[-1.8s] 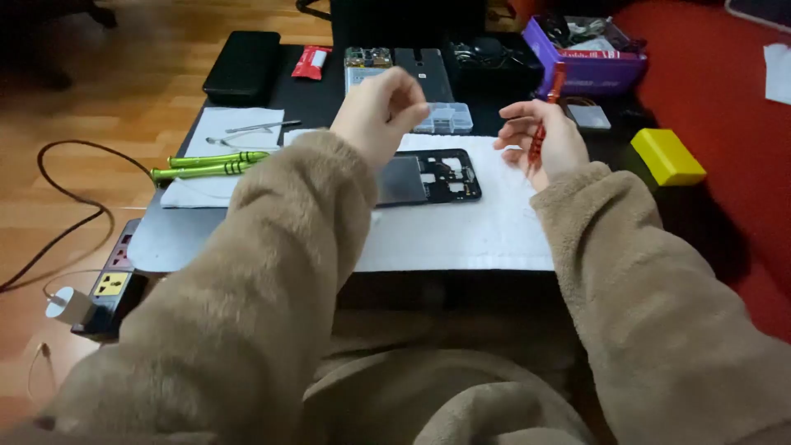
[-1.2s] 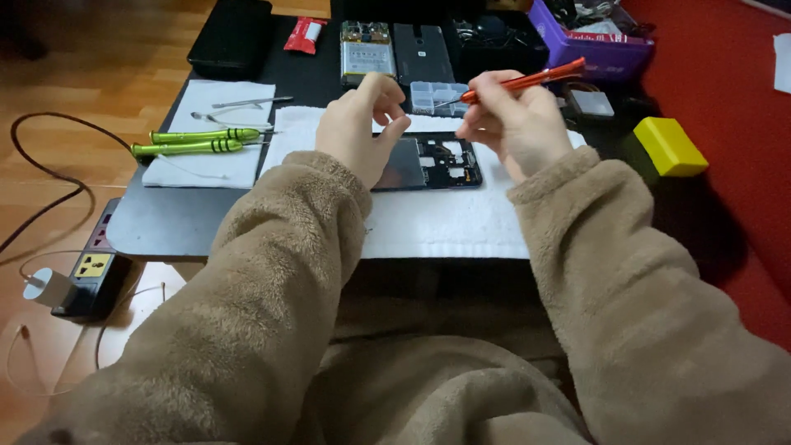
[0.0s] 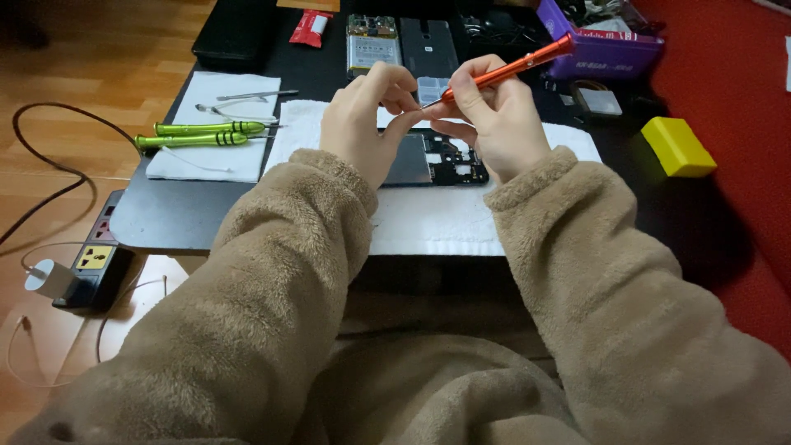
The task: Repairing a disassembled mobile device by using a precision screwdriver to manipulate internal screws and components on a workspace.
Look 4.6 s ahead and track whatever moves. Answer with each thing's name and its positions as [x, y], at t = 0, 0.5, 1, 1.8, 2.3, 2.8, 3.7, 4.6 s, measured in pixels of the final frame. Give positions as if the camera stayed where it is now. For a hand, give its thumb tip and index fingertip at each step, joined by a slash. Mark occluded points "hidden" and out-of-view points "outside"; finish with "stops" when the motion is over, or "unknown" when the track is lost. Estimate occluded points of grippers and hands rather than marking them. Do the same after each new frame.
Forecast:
red precision screwdriver: [504, 72] [504, 63] [504, 74] [511, 79] [514, 84] [509, 87] [504, 95] [499, 92]
left hand: [419, 111]/[410, 93] [450, 132]/[447, 105] [443, 151]/[461, 119] [439, 149]/[463, 112] [438, 152]/[463, 118] [446, 155]/[464, 125] [451, 159]/[462, 129] [451, 157]/[458, 143]
right hand: [454, 72]/[453, 84] [462, 90]/[467, 93] [469, 109]/[475, 114] [476, 103]/[483, 105] [477, 109]/[484, 114] [471, 118]/[481, 117] [469, 124]/[479, 123] [461, 122]/[480, 132]

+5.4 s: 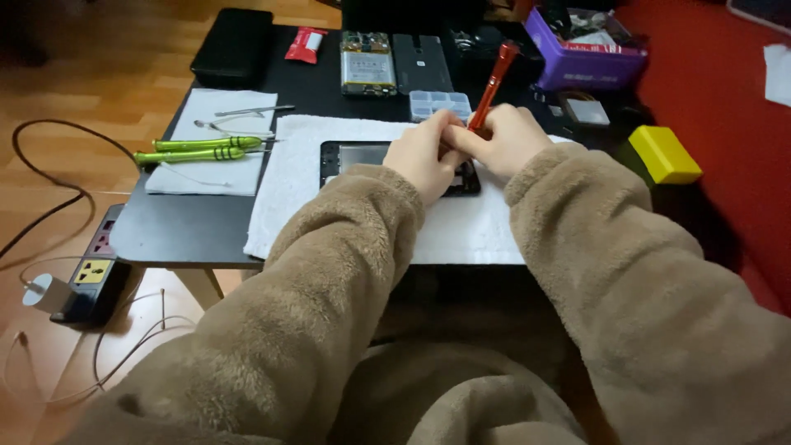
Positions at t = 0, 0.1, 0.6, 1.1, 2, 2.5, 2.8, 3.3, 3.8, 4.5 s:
red precision screwdriver: [487, 103] [489, 103] [487, 102] [488, 93] [475, 93] [475, 96] [476, 98] [471, 97] [463, 97] [483, 105]
left hand: [461, 152]/[463, 133] [464, 153]/[465, 133] [472, 149]/[476, 108] [494, 101]/[482, 102] [468, 110]/[480, 106] [471, 109]/[468, 103] [487, 115]/[466, 107] [479, 108]/[470, 103] [465, 121]/[462, 116] [486, 123]/[472, 116]
right hand: [444, 135]/[475, 160] [446, 134]/[476, 160] [439, 135]/[467, 155] [465, 121]/[479, 137] [465, 138]/[465, 134] [459, 133]/[460, 130] [458, 132]/[467, 134] [455, 134]/[461, 138] [458, 131]/[461, 129] [468, 121]/[469, 147]

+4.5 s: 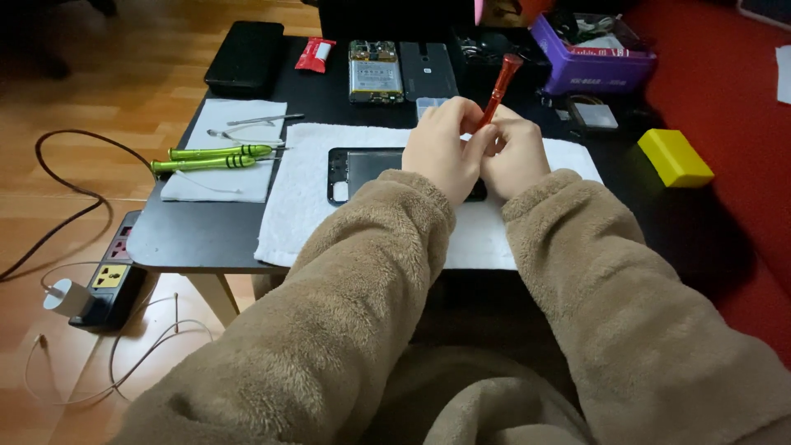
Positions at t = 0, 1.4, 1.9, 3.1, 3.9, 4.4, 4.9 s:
red precision screwdriver: [489, 111] [487, 112] [481, 106] [497, 107] [501, 113] [557, 122] [544, 116]
left hand: [493, 129]/[479, 122] [495, 128]/[487, 123] [482, 118]/[483, 112] [445, 159]/[463, 145] [444, 158]/[465, 145] [454, 158]/[463, 161] [465, 175]/[465, 170]
right hand: [475, 127]/[476, 153] [466, 139]/[476, 140] [487, 138]/[487, 128] [462, 118]/[505, 141] [462, 121]/[507, 138] [534, 111]/[535, 128] [535, 96]/[520, 105]

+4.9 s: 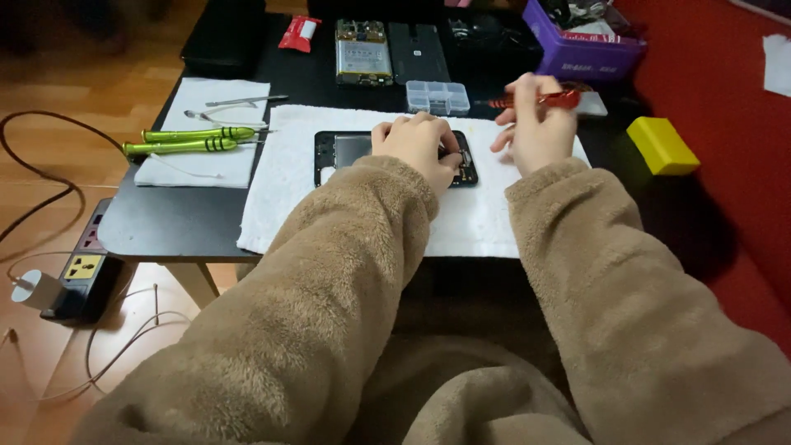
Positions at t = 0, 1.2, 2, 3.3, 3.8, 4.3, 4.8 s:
red precision screwdriver: [534, 100] [526, 152] stops
small black phone component: hidden [535, 86] hidden [325, 99] [314, 98] [274, 77] [290, 85]
white cotton swab: [227, 109] [227, 109] [227, 109] [227, 109] [227, 109] [230, 97] [233, 86]
left hand: [453, 160]/[453, 156] [451, 141]/[452, 146] [448, 143]/[448, 150] [325, 104]/[333, 96] [299, 88]/[300, 109] [251, 72]/[264, 87] [267, 77]/[284, 84]
right hand: [526, 79]/[510, 88] [528, 96]/[545, 75] [527, 98]/[539, 91] [333, 97]/[342, 107] [319, 88]/[322, 102] [276, 104]/[295, 122] [277, 101]/[285, 124]

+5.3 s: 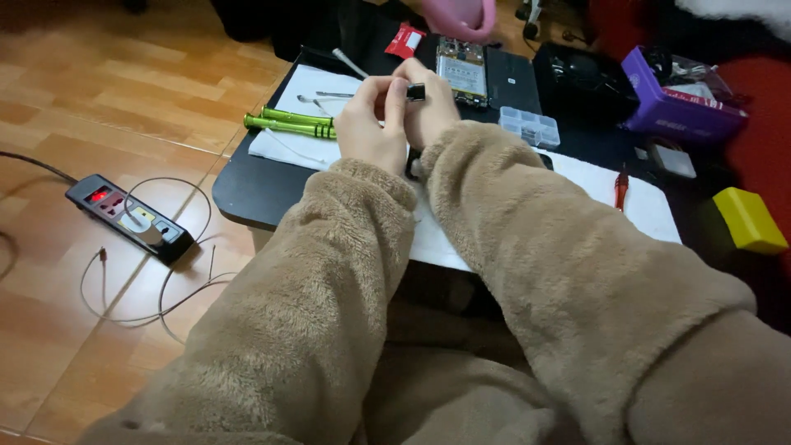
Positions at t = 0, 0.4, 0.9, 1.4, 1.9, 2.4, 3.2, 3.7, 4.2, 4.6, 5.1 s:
small black phone component: [415, 91] [421, 124] [426, 121] [425, 125] [426, 124] [426, 126] [426, 130] stops
white cotton swab: [356, 68] [444, 113] [451, 122] [458, 128] [452, 134] stops
left hand: [400, 81]/[407, 89] [415, 114]/[415, 117] [414, 112]/[414, 113] [415, 111]/[413, 112] [418, 114]/[416, 117] [418, 115]/[417, 120] stops
right hand: [399, 97]/[395, 94] [477, 124]/[465, 102] [463, 128]/[466, 130] [476, 130]/[468, 126] [468, 141]/[444, 137] [475, 136]/[447, 129] [470, 134]/[446, 131] [475, 133]/[448, 127] [471, 136]/[447, 133] stops

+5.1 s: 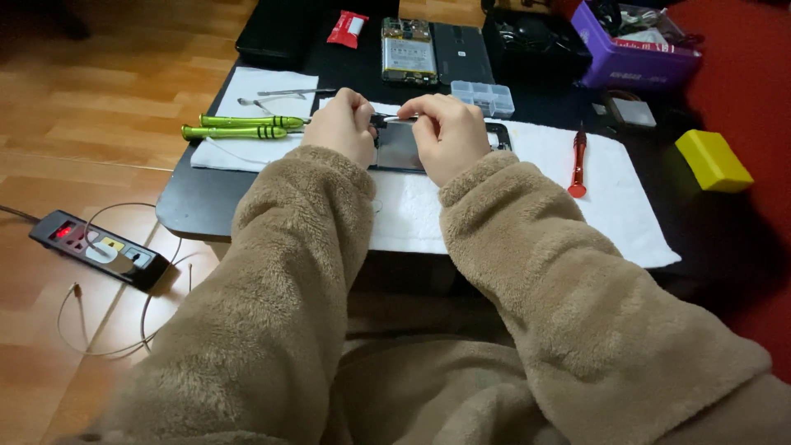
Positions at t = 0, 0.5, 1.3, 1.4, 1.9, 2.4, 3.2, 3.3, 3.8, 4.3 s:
small black phone component: [378, 120] [378, 120] [378, 121] [379, 120] [381, 120] [380, 121] [382, 121] [382, 121] [378, 114] [373, 99]
white cotton swab: [403, 120] [399, 119] [402, 120] [402, 119] [402, 122] [405, 119] [401, 123] [404, 120] [400, 118] [395, 88]
left hand: [368, 105]/[369, 113] [367, 105]/[367, 112] [367, 107]/[369, 113] [366, 105]/[369, 113] [368, 106]/[369, 114] [368, 108]/[368, 114] [369, 108]/[369, 115] [371, 106]/[370, 114] [365, 100]/[368, 107] [357, 94]/[362, 99]
right hand: [424, 115]/[399, 117] [420, 116]/[394, 117] [425, 114]/[398, 115] [424, 114]/[395, 114] [422, 115]/[393, 117] [425, 115]/[402, 116] [423, 120]/[399, 118] [429, 120]/[406, 121] [425, 119]/[405, 120] [415, 93]/[394, 102]

